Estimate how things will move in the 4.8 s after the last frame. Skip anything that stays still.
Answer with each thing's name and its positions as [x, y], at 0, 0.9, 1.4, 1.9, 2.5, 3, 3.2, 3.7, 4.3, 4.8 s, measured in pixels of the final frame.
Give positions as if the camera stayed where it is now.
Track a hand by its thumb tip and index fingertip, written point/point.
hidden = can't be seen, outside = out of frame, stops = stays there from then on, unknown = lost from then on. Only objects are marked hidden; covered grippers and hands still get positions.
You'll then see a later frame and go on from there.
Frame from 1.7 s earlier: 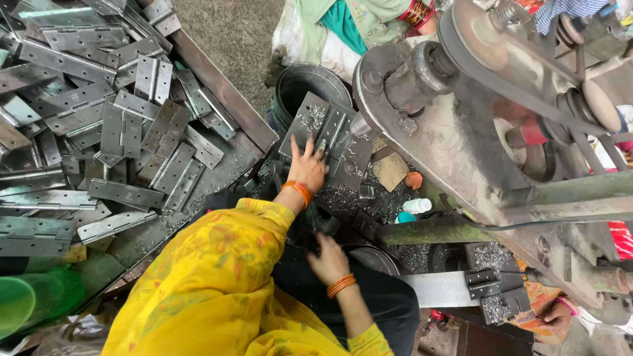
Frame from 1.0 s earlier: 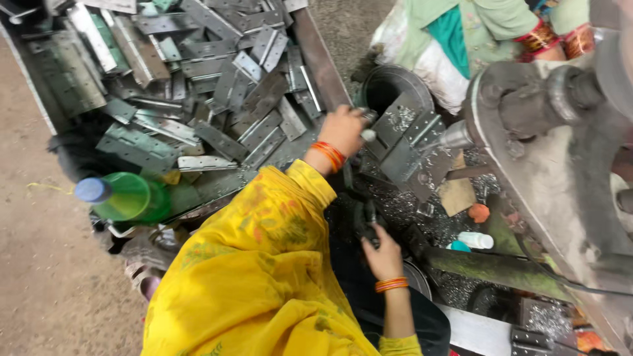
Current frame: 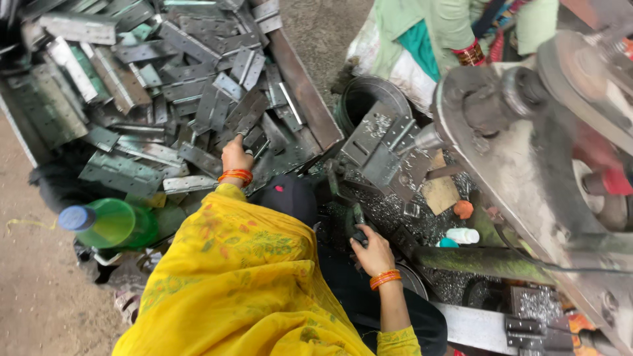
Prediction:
steel butt hinge: [253, 148] [380, 159] [387, 150] [392, 151] [394, 143] [399, 134] [400, 132] [378, 161] [381, 170] [382, 169]
dark drill press lever handle: [354, 222] [356, 223] [349, 232] [344, 239] [344, 239] [340, 236] [341, 236] [354, 220] [367, 239] [367, 239]
left hand: [246, 149]/[244, 135] [362, 185]/[365, 168] [365, 177]/[367, 168] [373, 169]/[372, 163] [374, 169]/[377, 161] [383, 158]/[382, 148] [384, 157]/[384, 145] [358, 187]/[357, 179] [370, 177]/[368, 167] [369, 160]/[374, 141]
right hand: [352, 239]/[358, 225] [347, 240]/[356, 223] [340, 254]/[348, 234] [331, 258]/[343, 239] [332, 259]/[341, 241] [331, 255]/[343, 236] [331, 258]/[339, 238] [347, 236]/[354, 222] [381, 221]/[397, 204] [375, 201]/[384, 187]

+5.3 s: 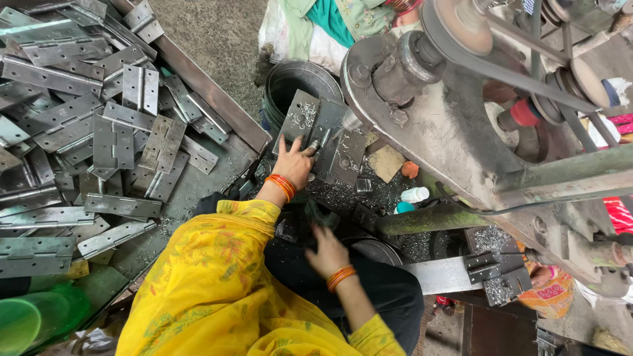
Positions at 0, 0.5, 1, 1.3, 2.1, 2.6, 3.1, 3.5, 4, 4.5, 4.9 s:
steel butt hinge: [322, 143] [325, 142] [324, 133] [327, 124] [323, 121] stops
brownish steel butt hinge: [163, 144] [163, 144] [163, 144] [163, 144] [163, 144] [163, 144] [162, 138] [166, 153] [321, 153] [317, 139] [320, 135]
dark drill press lever handle: [315, 222] [315, 224] [309, 229] [314, 221] [305, 238] [312, 218] [310, 217] [309, 219] [314, 215] [311, 215] [303, 231]
left hand: [312, 177]/[312, 158] [315, 167]/[310, 157] [310, 158]/[310, 149] [320, 148]/[319, 142] [323, 150]/[320, 142] [208, 151]/[200, 143] [167, 161]/[159, 149] [169, 160]/[146, 153] [307, 178]/[321, 168] [304, 169]/[312, 160] [310, 167]/[309, 154]
right hand: [307, 252]/[313, 226] [309, 245]/[314, 222] [303, 253]/[307, 231] [310, 243]/[315, 221] [301, 259]/[307, 236] [313, 235]/[316, 218] [310, 236]/[314, 219] [309, 237]/[313, 220] [308, 238]/[313, 219] [305, 237]/[311, 219] [296, 253]/[302, 230]

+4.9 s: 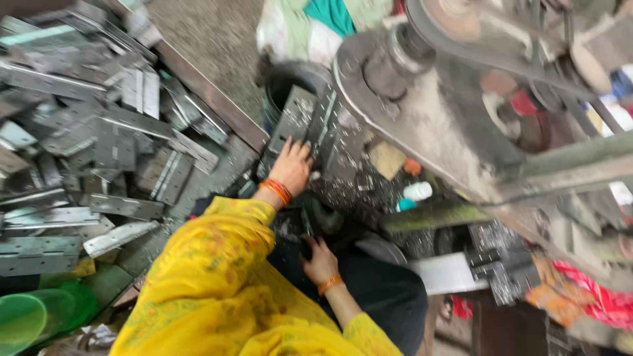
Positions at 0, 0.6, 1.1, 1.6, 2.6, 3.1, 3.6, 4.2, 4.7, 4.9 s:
brownish steel butt hinge: [319, 137] [321, 131] [323, 128] [321, 119] [330, 112] [314, 156] [317, 152] [344, 167] [319, 162] [319, 146]
dark drill press lever handle: [307, 233] [309, 233] [311, 231] [315, 220] [309, 231] [316, 215] [318, 217] [328, 237] [328, 237] [315, 217]
left hand: [312, 170]/[311, 157] [314, 158]/[311, 151] [317, 153]/[317, 147] [318, 156]/[314, 145] [318, 148]/[315, 139] [306, 192]/[300, 187] [308, 181]/[306, 171] [325, 156]/[321, 144] [310, 181]/[308, 162] [308, 176]/[310, 159]
right hand: [300, 255]/[305, 233] [302, 255]/[306, 235] [306, 256]/[313, 233] [314, 244]/[318, 224] [305, 257]/[309, 237] [311, 235]/[316, 216] [313, 237]/[318, 218] [354, 182]/[360, 174] [318, 198]/[323, 176] [311, 243]/[321, 214]

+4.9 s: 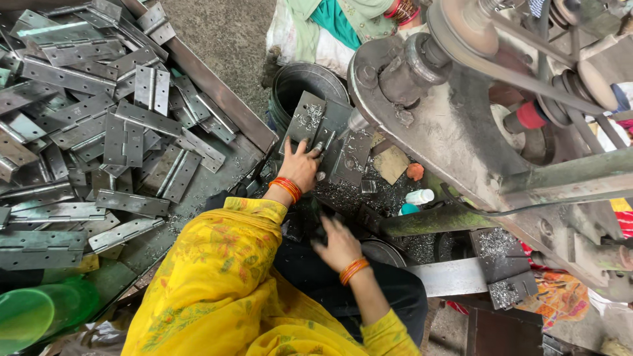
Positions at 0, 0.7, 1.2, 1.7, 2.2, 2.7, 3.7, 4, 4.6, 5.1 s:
brownish steel butt hinge: [327, 147] [330, 138] [329, 126] [332, 126] [330, 130] [334, 118] stops
steel butt hinge: [123, 141] [123, 141] [123, 141] [123, 141] [123, 141] [115, 148] [330, 160] [323, 154] [328, 143] [328, 140]
dark drill press lever handle: [321, 219] [316, 228] [316, 221] [321, 223] [316, 235] [316, 222] [322, 219] [321, 218] [317, 236] [319, 225]
left hand: [315, 177]/[317, 160] [318, 158]/[318, 149] [322, 156]/[322, 150] [326, 159]/[322, 149] [327, 152]/[321, 145] [142, 154]/[126, 146] [324, 192]/[338, 181] [316, 190]/[319, 182] [317, 181]/[325, 173] [318, 167]/[314, 161]
right hand: [316, 244]/[326, 216] [311, 254]/[319, 230] [317, 244]/[321, 223] [318, 242]/[322, 222] [314, 255]/[319, 235] [321, 235]/[324, 218] [316, 235]/[320, 218] [314, 236]/[321, 218] [310, 259]/[313, 236] [314, 244]/[321, 221]

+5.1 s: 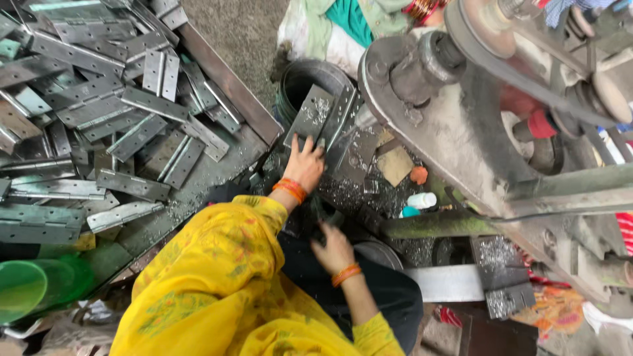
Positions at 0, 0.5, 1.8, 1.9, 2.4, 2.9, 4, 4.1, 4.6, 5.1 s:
steel butt hinge: [334, 135] [337, 129] [344, 119] [344, 114] [329, 152] [324, 161] [333, 140] [334, 139] [333, 134] [339, 126]
dark drill press lever handle: [318, 222] [314, 229] [310, 237] [310, 230] [320, 212] [333, 235] [318, 216] [314, 226] [318, 216] [320, 218]
left hand: [321, 163]/[317, 157] [322, 158]/[321, 151] [331, 146]/[328, 138] [333, 145]/[331, 135] [312, 183]/[313, 169] [322, 171]/[310, 163] [321, 172]/[317, 158] [320, 172]/[317, 156] [321, 159]/[319, 152] [327, 153]/[326, 146]
right hand: [312, 239]/[320, 217] [309, 247]/[315, 227] [299, 260]/[306, 239] [304, 256]/[310, 237] [315, 232]/[321, 213] [343, 207]/[352, 191] [311, 244]/[323, 216] [305, 253]/[314, 228] [315, 239]/[321, 218] [315, 240]/[321, 218]

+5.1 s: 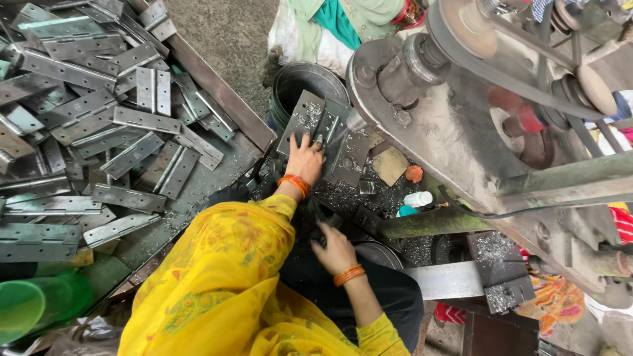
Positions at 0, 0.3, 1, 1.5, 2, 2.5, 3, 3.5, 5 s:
steel butt hinge: [133, 155] [133, 155] [133, 155] [133, 155] [141, 153] [206, 147] [324, 159] [326, 150] [324, 140]
dark drill press lever handle: [318, 222] [305, 238] [308, 240] [314, 221] [315, 221] [311, 222] [315, 218] [317, 215] [308, 234]
left hand: [321, 157]/[320, 150] [323, 153]/[321, 146] [330, 153]/[325, 141] [195, 146]/[197, 144] [152, 163]/[141, 152] [197, 152]/[190, 134] [310, 181]/[309, 162] [318, 182]/[332, 168] [313, 160]/[311, 153]
right hand: [314, 245]/[318, 223] [298, 263]/[304, 239] [299, 263]/[305, 241] [317, 235]/[321, 217] [316, 238]/[319, 220] [309, 241]/[314, 223] [309, 236]/[314, 218] [309, 237]/[314, 217] [303, 251]/[310, 230]

